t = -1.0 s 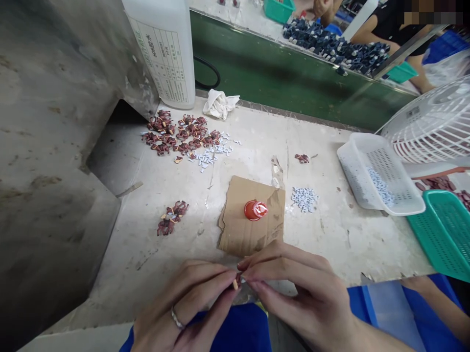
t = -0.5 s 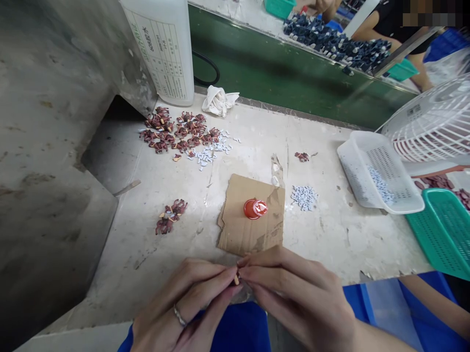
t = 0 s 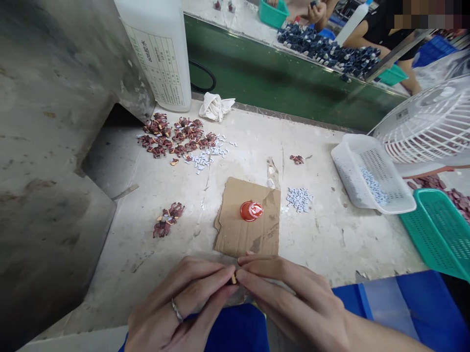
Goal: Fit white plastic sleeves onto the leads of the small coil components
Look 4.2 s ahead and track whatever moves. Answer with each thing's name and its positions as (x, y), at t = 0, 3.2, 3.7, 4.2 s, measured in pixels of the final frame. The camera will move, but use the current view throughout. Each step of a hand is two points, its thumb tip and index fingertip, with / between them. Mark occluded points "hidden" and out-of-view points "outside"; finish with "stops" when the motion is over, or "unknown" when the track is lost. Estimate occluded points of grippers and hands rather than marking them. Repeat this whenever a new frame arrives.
tiny white plastic sleeve: hidden (260, 209) (261, 209) (248, 267)
right hand: (258, 297)/(238, 276) (274, 213)/(263, 212) (276, 215)/(266, 213) (260, 269)/(249, 271)

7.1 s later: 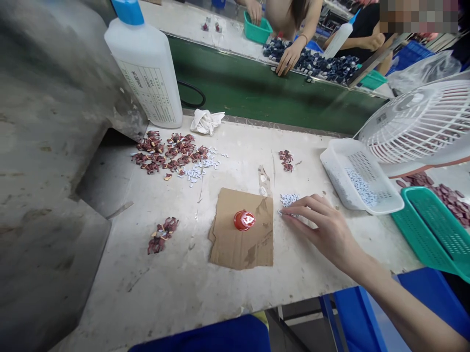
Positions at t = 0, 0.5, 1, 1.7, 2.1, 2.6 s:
tiny white plastic sleeve: hidden hidden hidden (269, 218) (255, 218) (254, 220)
right hand: (289, 216)/(282, 214) (288, 217)/(281, 214) (285, 214)/(279, 212) (276, 222)/(271, 221) (265, 221)/(256, 221) (267, 222)/(256, 222)

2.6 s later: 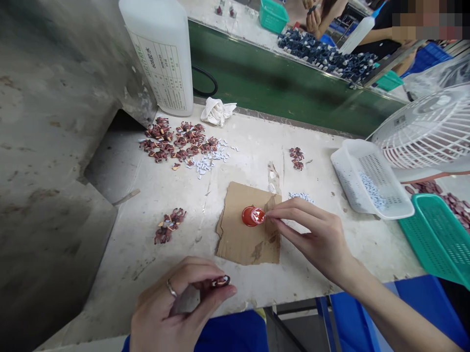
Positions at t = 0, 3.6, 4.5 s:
small reddish-brown coil component: hidden (214, 281) (218, 260)
tiny white plastic sleeve: hidden (289, 215) (264, 215)
left hand: (228, 282)/(220, 279) (214, 286)/(204, 275) (214, 267)/(222, 253)
right hand: (278, 219)/(267, 219) (297, 218)/(292, 219) (276, 219)/(265, 218)

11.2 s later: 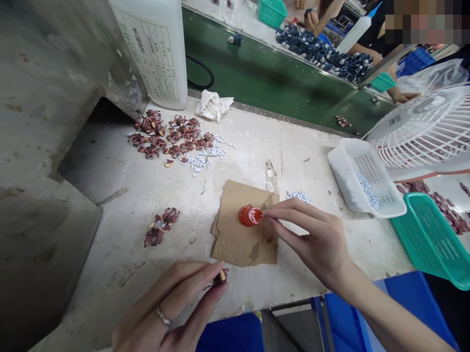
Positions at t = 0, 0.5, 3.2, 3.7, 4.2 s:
small reddish-brown coil component: (220, 277) (226, 276) (301, 151) stops
right hand: (273, 219)/(262, 217) (277, 222)/(268, 220) (309, 234)/(293, 224) (299, 229)/(286, 225) (280, 221)/(273, 221)

